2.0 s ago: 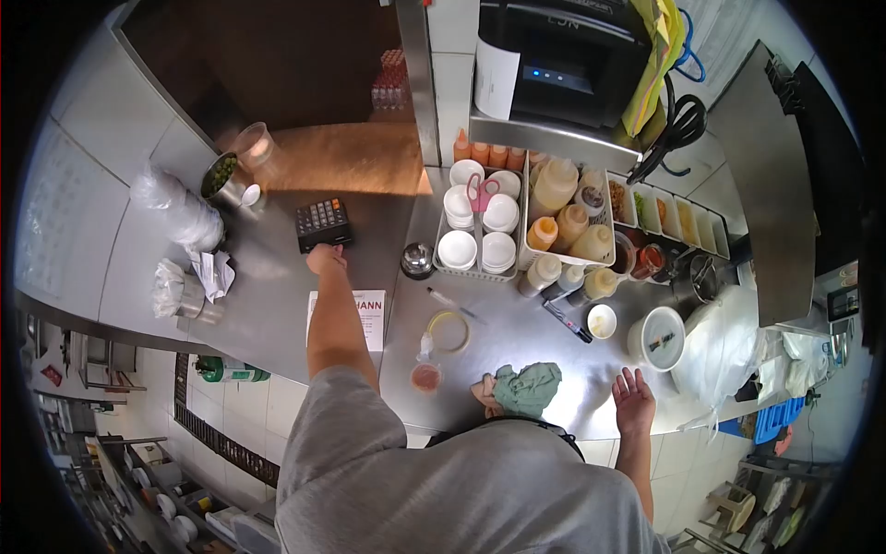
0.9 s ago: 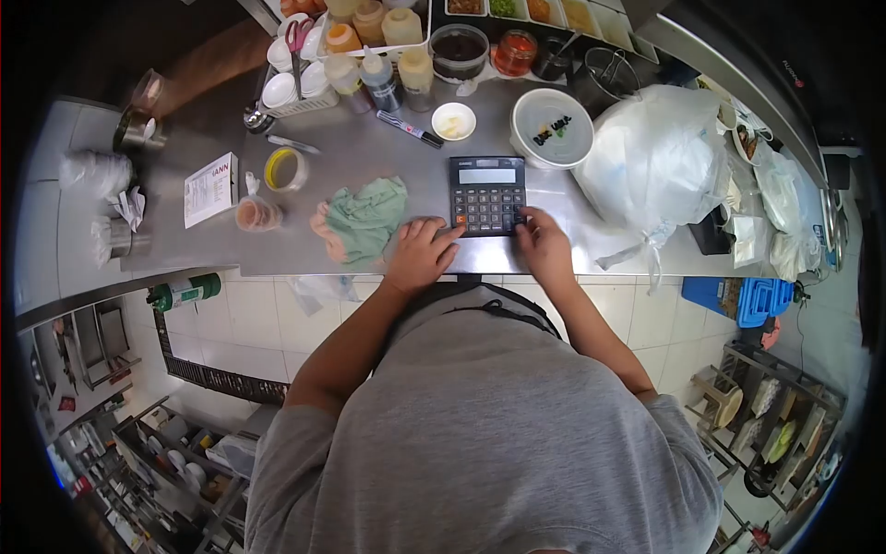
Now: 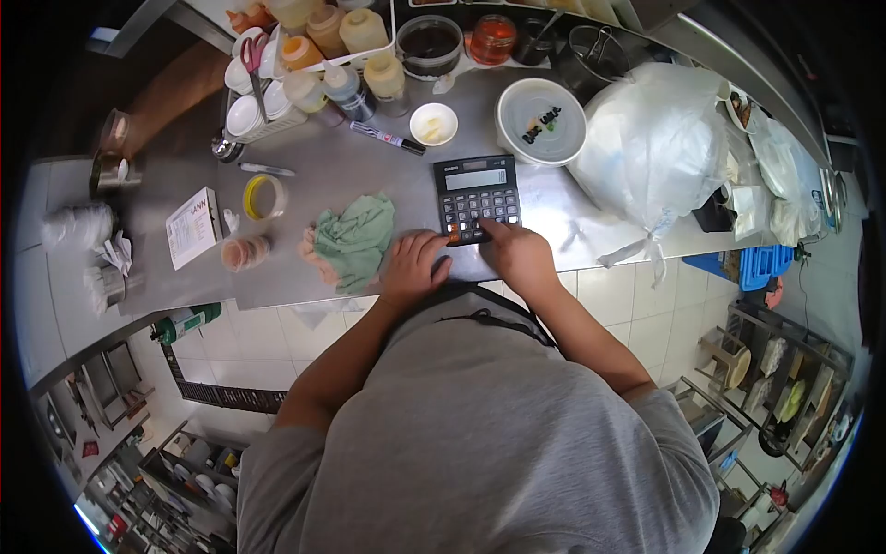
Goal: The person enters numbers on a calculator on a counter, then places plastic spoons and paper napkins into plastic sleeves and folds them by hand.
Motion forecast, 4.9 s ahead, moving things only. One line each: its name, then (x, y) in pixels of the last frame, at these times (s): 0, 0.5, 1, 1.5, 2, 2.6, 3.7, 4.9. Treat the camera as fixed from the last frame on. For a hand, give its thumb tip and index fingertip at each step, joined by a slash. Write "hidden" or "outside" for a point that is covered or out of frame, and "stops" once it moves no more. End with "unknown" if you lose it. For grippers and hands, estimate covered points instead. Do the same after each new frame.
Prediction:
right hand: (493, 244)/(487, 226) (524, 244)/(520, 216) (493, 249)/(481, 227) (499, 258)/(483, 234) (540, 270)/(541, 264) (527, 277)/(532, 268) (543, 224)/(602, 174) (503, 246)/(497, 217)

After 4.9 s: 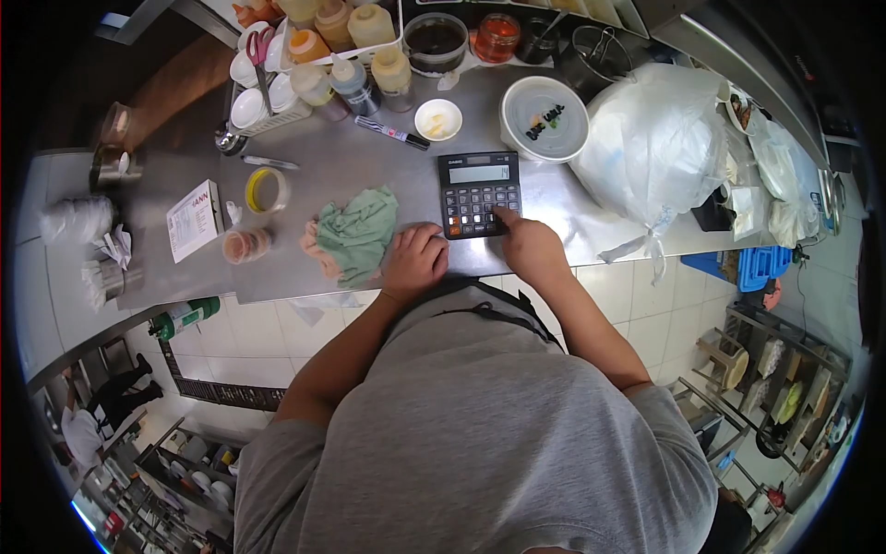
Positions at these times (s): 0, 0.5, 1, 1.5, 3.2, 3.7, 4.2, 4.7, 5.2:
right hand: (505, 240)/(499, 212) (479, 248)/(472, 225) (508, 244)/(498, 217) (536, 264)/(527, 262) (573, 331)/(577, 335) (518, 280)/(517, 267) (489, 233)/(479, 212) (477, 247)/(468, 229) (521, 259)/(517, 251)

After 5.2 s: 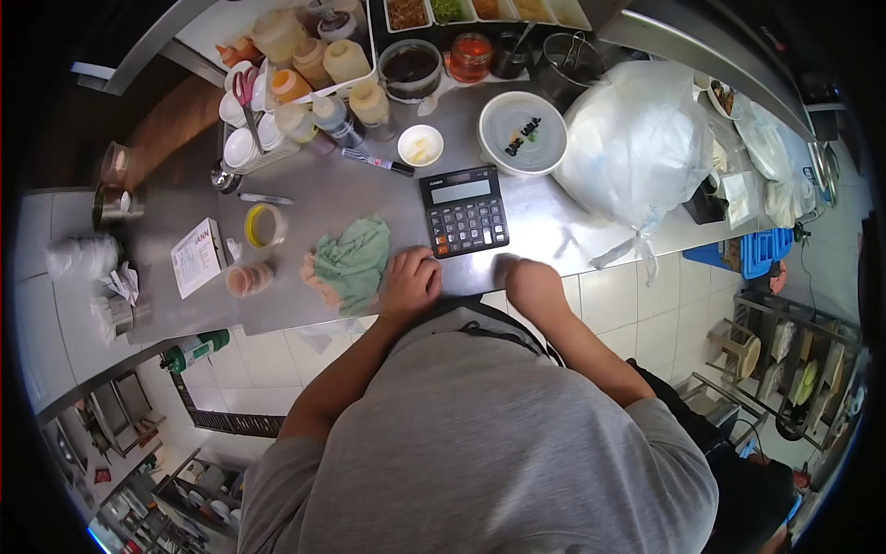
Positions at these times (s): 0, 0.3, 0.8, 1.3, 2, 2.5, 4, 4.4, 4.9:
black desktop calculator: (464, 211) (464, 211) (464, 211) (464, 211) (464, 211) (464, 211) (464, 211) (467, 220) (181, 188)
left hand: (437, 273)/(434, 268) (437, 274)/(434, 268) (442, 295)/(443, 284) (514, 363)/(504, 353) (478, 383)/(456, 375) (444, 390)/(412, 378) (426, 282)/(434, 255) (469, 238)/(445, 187) (158, 214)/(164, 220)
right hand: (512, 274)/(508, 266) (502, 291)/(497, 289) (515, 329)/(504, 317) (507, 260)/(505, 237) (481, 256)/(468, 228) (476, 268)/(471, 249) (497, 289)/(479, 278) (508, 294)/(490, 285) (501, 313)/(491, 304)

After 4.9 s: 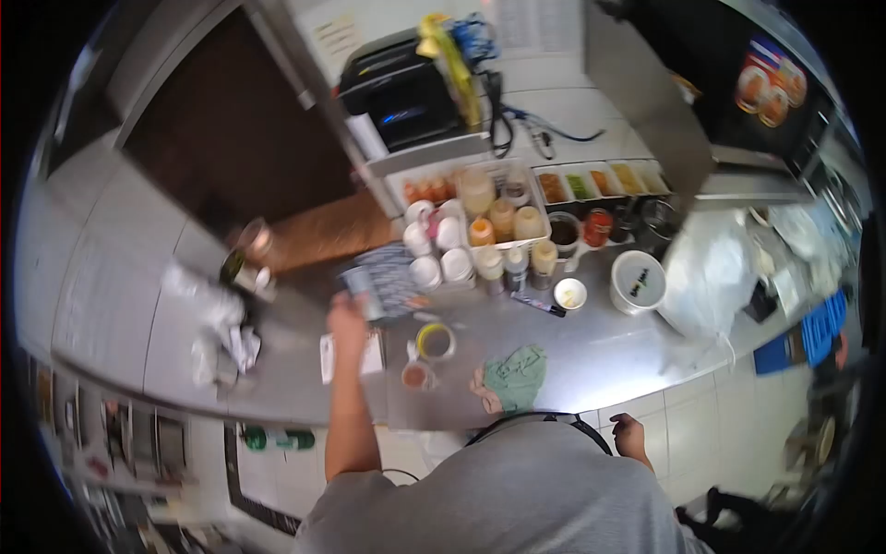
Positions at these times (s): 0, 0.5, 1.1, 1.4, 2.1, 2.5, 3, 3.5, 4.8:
black desktop calculator: (383, 283) (358, 284) hidden hidden hidden hidden hidden hidden hidden
left hand: (364, 293)/(361, 301) (338, 288)/(338, 293) (728, 333)/(731, 315) (812, 385)/(817, 374) (795, 285)/(794, 280) (795, 279)/(792, 265) (790, 284)/(784, 271) (788, 321)/(788, 316) (792, 302)/(789, 287)
right hand: (620, 426)/(612, 419) (615, 509)/(614, 505) (663, 502)/(662, 496) outside (781, 407)/(780, 404) (816, 279)/(816, 270) (799, 292)/(797, 268) (805, 301)/(802, 293) (806, 289)/(803, 280)

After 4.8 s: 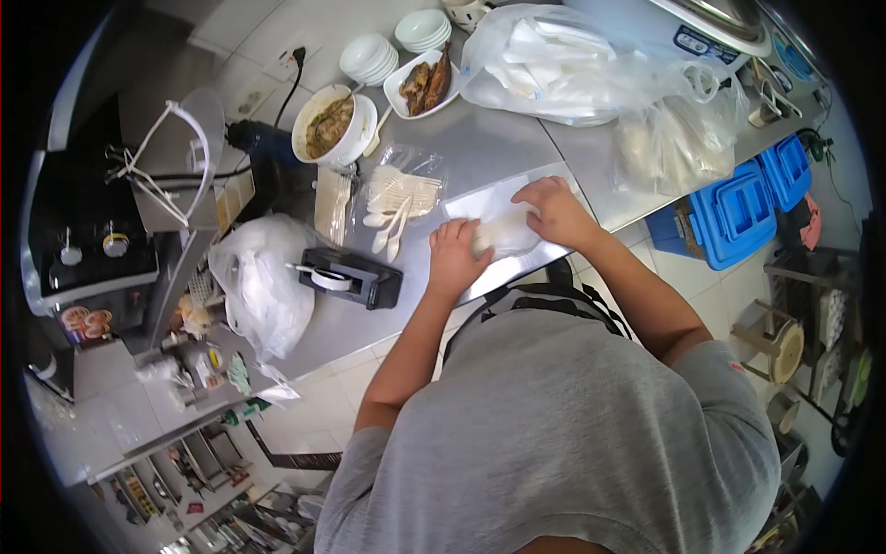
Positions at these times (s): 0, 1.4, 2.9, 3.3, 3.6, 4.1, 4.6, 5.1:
clear plastic sleeve with napkin and cutlery: (507, 227) (513, 223) (503, 199) (503, 206) (502, 210) (507, 210) (504, 209) (487, 216)
left hand: (490, 251)/(478, 225) (501, 266)/(472, 206) (446, 220)/(447, 219) (446, 218)/(446, 219) (454, 220)/(453, 221) (525, 246)/(519, 216) (462, 232)/(434, 217) (455, 229)/(443, 219)
right hand: (539, 217)/(520, 204) (536, 232)/(529, 208) (566, 184)/(569, 190) (565, 179)/(569, 182) (562, 182)/(562, 164) (514, 254)/(506, 212) (547, 248)/(562, 192) (458, 230)/(460, 203)

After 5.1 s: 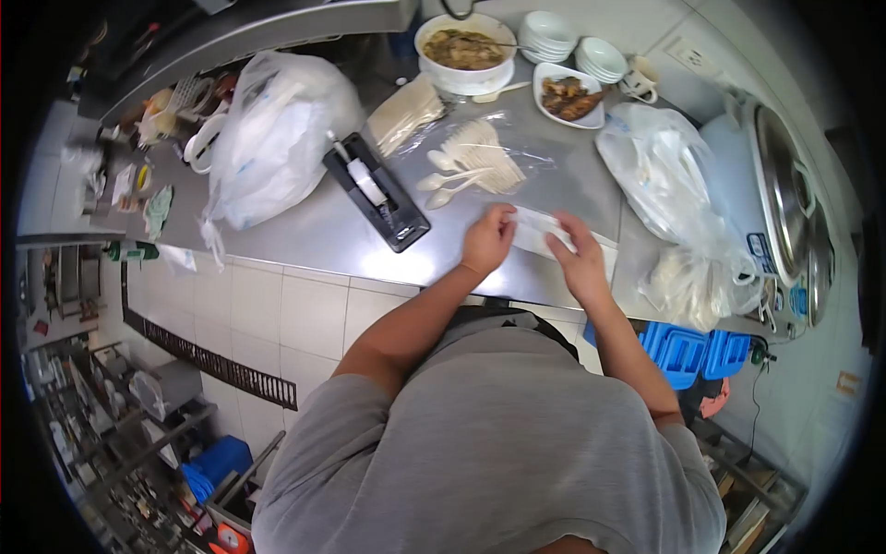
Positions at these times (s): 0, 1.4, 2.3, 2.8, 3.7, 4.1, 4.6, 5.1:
clear plastic sleeve with napkin and cutlery: (550, 238) (548, 238) (550, 238) (562, 244) (649, 296) (611, 268) (547, 218) (433, 184)
left hand: (513, 227)/(509, 210) (516, 221)/(511, 207) (527, 218)/(512, 205) (559, 282)/(567, 246) (603, 282)/(595, 275) (599, 309)/(600, 271) (532, 283)/(538, 224) (405, 203)/(419, 190)
right hand: (546, 238)/(555, 217) (542, 223)/(540, 236) (539, 224)/(547, 227) (608, 257)/(613, 272) (664, 281)/(657, 263) (609, 353)/(603, 351) (544, 242)/(535, 238) (465, 196)/(467, 186)

